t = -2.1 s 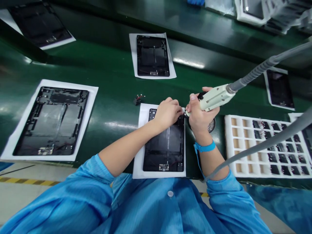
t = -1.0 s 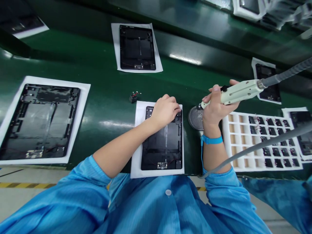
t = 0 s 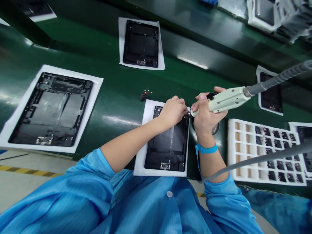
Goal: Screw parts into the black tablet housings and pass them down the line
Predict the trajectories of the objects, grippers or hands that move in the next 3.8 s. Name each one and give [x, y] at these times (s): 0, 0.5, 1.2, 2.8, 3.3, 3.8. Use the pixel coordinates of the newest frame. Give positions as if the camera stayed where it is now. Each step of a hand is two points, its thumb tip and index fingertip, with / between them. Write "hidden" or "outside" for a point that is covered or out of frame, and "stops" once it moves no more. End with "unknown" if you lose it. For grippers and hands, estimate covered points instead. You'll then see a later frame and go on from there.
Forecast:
pale green electric screwdriver: [226, 100] [228, 100] [225, 104] [235, 122] [239, 123] [229, 116]
black tablet housing on white sheet: [168, 140] [168, 140] [169, 141] [175, 53] [166, 41] [166, 41]
black tablet housing on white sheet: [141, 44] [141, 44] [141, 44] [141, 44] [110, 26] hidden
left hand: [185, 110]/[184, 114] [185, 110]/[185, 113] [151, 98]/[151, 99] [159, 54]/[155, 48] [91, 24]/[83, 29] unknown
right hand: [203, 93]/[212, 90] [204, 93]/[216, 89] [202, 98]/[212, 93] [219, 114]/[223, 110] [222, 114]/[227, 112] [218, 110]/[219, 107]

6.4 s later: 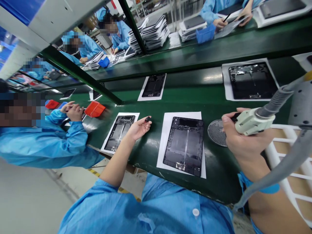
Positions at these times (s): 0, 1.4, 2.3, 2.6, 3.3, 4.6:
pale green electric screwdriver: [251, 122] hidden [250, 121] [253, 120] [264, 106] [241, 99]
small black wired part: [148, 119] [152, 120] [164, 116] hidden hidden hidden
left hand: [148, 119]/[150, 118] [156, 121]/[154, 119] [165, 115]/[165, 114] [198, 119]/[197, 122] [202, 119]/[202, 122] [206, 120]/[203, 121]

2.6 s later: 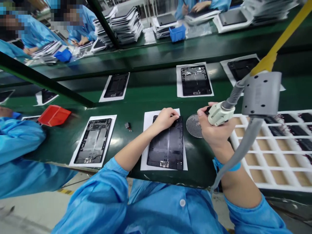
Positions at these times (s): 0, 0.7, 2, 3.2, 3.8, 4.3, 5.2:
pale green electric screwdriver: [219, 114] [225, 101] [209, 96] [199, 95] [225, 93] [219, 93] [195, 95]
left hand: [177, 116]/[177, 119] [181, 116]/[181, 119] [185, 117]/[183, 118] [188, 115]/[186, 116] [188, 116]/[185, 117] [187, 116]/[185, 117] [182, 114]/[185, 116]
right hand: [198, 114]/[206, 112] [200, 100]/[213, 93] [190, 97]/[201, 91] [181, 96]/[191, 90] [201, 94]/[219, 81] [197, 95]/[212, 84] [178, 98]/[189, 90]

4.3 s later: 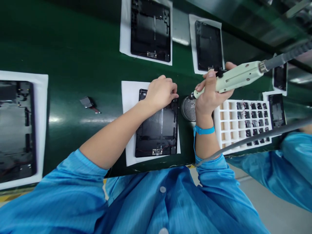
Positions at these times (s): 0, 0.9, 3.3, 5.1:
pale green electric screwdriver: [236, 77] [220, 74] [228, 106] hidden
black tablet housing on white sheet: [157, 125] [157, 125] hidden outside
right hand: [214, 73]/[226, 62] [195, 70]/[206, 61] [209, 101]/[216, 96] unknown

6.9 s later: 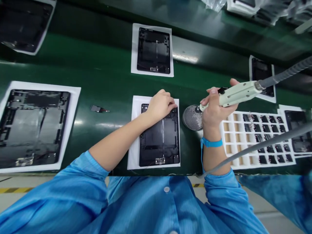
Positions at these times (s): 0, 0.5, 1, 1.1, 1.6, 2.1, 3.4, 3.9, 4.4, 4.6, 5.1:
pale green electric screwdriver: [236, 94] [233, 94] [220, 87] [218, 87] [214, 86] [241, 93] [236, 91] [228, 88] [210, 88] stops
right hand: [215, 89]/[231, 79] [216, 88]/[231, 80] [193, 86]/[210, 72] [192, 85]/[208, 73] [189, 85]/[201, 77] [219, 86]/[231, 82] [215, 85]/[225, 81] [203, 83]/[216, 75] [187, 85]/[198, 79] [185, 85]/[196, 80] [187, 85]/[199, 78]

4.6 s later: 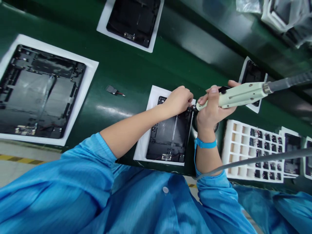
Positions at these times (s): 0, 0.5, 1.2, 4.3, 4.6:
pale green electric screwdriver: [240, 95] [240, 95] [237, 96] [235, 128] [233, 129]
black tablet housing on white sheet: [134, 18] [134, 18] [134, 18] outside [163, 85]
left hand: [187, 102]/[189, 105] [187, 102]/[189, 105] [187, 102]/[189, 104] outside [131, 100]/[128, 85]
right hand: [215, 86]/[225, 84] [218, 87]/[230, 82] [216, 86]/[224, 86] [219, 121]/[230, 115] [218, 121]/[228, 115]

